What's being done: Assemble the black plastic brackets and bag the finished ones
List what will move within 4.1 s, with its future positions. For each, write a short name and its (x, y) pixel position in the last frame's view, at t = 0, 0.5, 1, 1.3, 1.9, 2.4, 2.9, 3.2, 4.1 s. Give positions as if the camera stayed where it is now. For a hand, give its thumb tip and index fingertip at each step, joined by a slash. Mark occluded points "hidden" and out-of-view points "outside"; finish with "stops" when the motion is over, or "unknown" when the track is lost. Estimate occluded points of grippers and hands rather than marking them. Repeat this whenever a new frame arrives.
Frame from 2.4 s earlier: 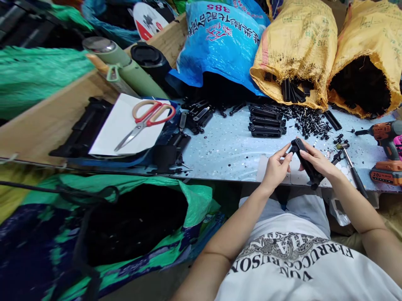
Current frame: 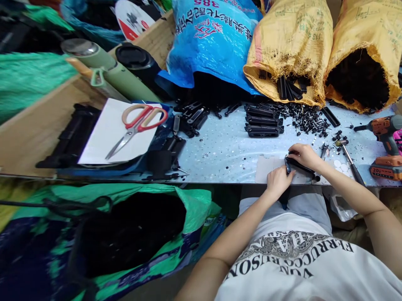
black plastic channel bracket: (302, 167) (302, 168) (303, 166) (303, 165) (310, 216) (291, 167) (314, 233) (314, 212) (259, 142)
black plastic channel bracket: (331, 116) (331, 116) (331, 116) (331, 116) (331, 116) (331, 116) (331, 116) (331, 116) (322, 124)
long black plastic arm: (322, 156) (322, 156) (319, 164) (324, 164) (338, 219) (309, 165) (347, 234) (349, 211) hidden
left hand: (293, 172)/(286, 173) (294, 172)/(286, 174) (290, 162)/(293, 156) (291, 162)/(293, 156) (303, 198)/(299, 205) (293, 155)/(282, 164) (300, 224)/(307, 216) (313, 227)/(315, 195) (245, 113)/(246, 117)
right hand: (289, 156)/(287, 153) (287, 161)/(284, 155) (316, 164)/(311, 151) (320, 170)/(315, 153) (351, 221)/(331, 212) (309, 166)/(317, 167) (334, 223)/(317, 221) (290, 183)/(286, 175) (323, 127)/(320, 121)

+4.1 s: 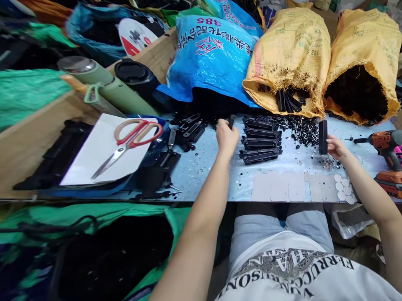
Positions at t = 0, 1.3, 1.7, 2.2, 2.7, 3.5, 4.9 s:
black plastic channel bracket: (323, 137) (305, 168) (304, 175) (291, 176) (291, 176) (291, 176) (288, 182)
short black plastic link: (231, 122) (295, 169) (288, 178) (280, 188) stops
long black plastic arm: hidden hidden hidden hidden hidden (341, 123) (311, 186)
left hand: (245, 128)/(246, 131) (295, 175)/(296, 164) (294, 170)/(297, 160) (277, 186)/(275, 173) (269, 190)/(274, 183) (277, 185)/(279, 179) (308, 194)/(301, 175)
right hand: (325, 141)/(321, 134) (300, 177)/(294, 160) (297, 174)/(294, 156) (333, 108)/(342, 101) unknown

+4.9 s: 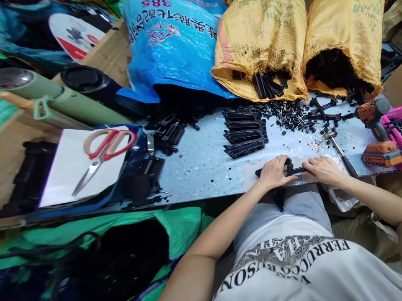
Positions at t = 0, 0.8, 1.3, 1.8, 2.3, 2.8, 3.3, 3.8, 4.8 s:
black plastic channel bracket: (276, 170) (284, 165) (284, 165) (284, 166) (286, 167) (284, 166) (283, 168) (284, 169) (282, 172)
long black plastic arm: (300, 171) (311, 167) (311, 167) (303, 168) (302, 171) (310, 165) (307, 166) (308, 167) (315, 172)
left hand: (297, 178)/(289, 161) (289, 137)/(289, 133) (254, 158)/(257, 158) (266, 164)/(267, 163) (270, 167)/(272, 161) (295, 174)/(291, 159) (300, 174)/(296, 162) (300, 172)/(296, 165) (284, 179)/(281, 177)
right hand: (303, 174)/(307, 168) (308, 146)/(309, 143) (303, 147)/(301, 147) (296, 161)/(301, 161) (302, 170)/(296, 159) (302, 173)/(298, 156) (304, 172)/(295, 160) (305, 174)/(297, 163) (283, 180)/(275, 166)

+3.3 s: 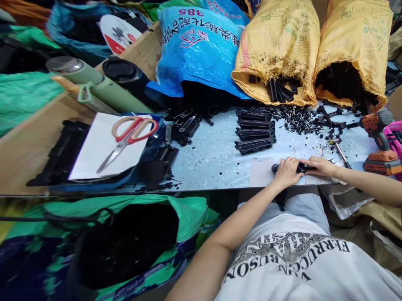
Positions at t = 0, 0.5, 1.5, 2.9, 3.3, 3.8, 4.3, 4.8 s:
orange cordless drill: (381, 140) (381, 140) (381, 140) (381, 140) (381, 140) (377, 141) (332, 119) (267, 88)
black plastic channel bracket: (288, 168) (288, 169) (287, 172) (295, 179) (252, 156) hidden hidden hidden
long black plastic arm: (310, 168) (311, 169) (319, 173) hidden hidden hidden hidden hidden
left hand: (303, 174)/(300, 163) (304, 173)/(300, 166) (288, 178)/(285, 176) (289, 204)/(291, 170) (270, 163)/(261, 148) (271, 122)/(261, 114) (284, 136)/(273, 122) (290, 141)/(280, 126)
right hand: (307, 173)/(300, 161) (308, 175)/(301, 164) (288, 177)/(281, 165) (285, 159)/(288, 144) (354, 140)/(366, 131) (361, 133)/(365, 135) unknown

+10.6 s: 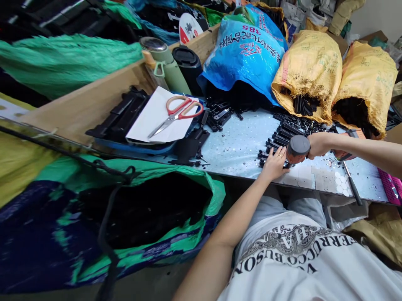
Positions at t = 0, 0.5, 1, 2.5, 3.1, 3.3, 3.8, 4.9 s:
orange cordless drill: (314, 147) (365, 156) (375, 161) (379, 160) stops
small hammer: (351, 180) (351, 180) (351, 180) (345, 169) (323, 173) (330, 165) (346, 165) (346, 165)
bunch of assembled black brackets: (281, 144) (281, 144) (281, 144) (281, 144) (281, 144) (281, 144) (281, 144) (280, 158)
left hand: (289, 170)/(290, 154) (290, 167)/(288, 151) (288, 165)/(287, 163) (314, 185)/(313, 176) (326, 199)/(322, 175) (326, 199)/(323, 175) (298, 176)/(298, 169) (282, 154)/(281, 157)
right hand: (311, 158)/(312, 157) (349, 153)/(352, 151) (363, 154)/(368, 154) (343, 175)/(345, 173) (334, 184)/(332, 190) (337, 182)/(334, 186) (329, 172)/(332, 164) (281, 147)/(280, 144)

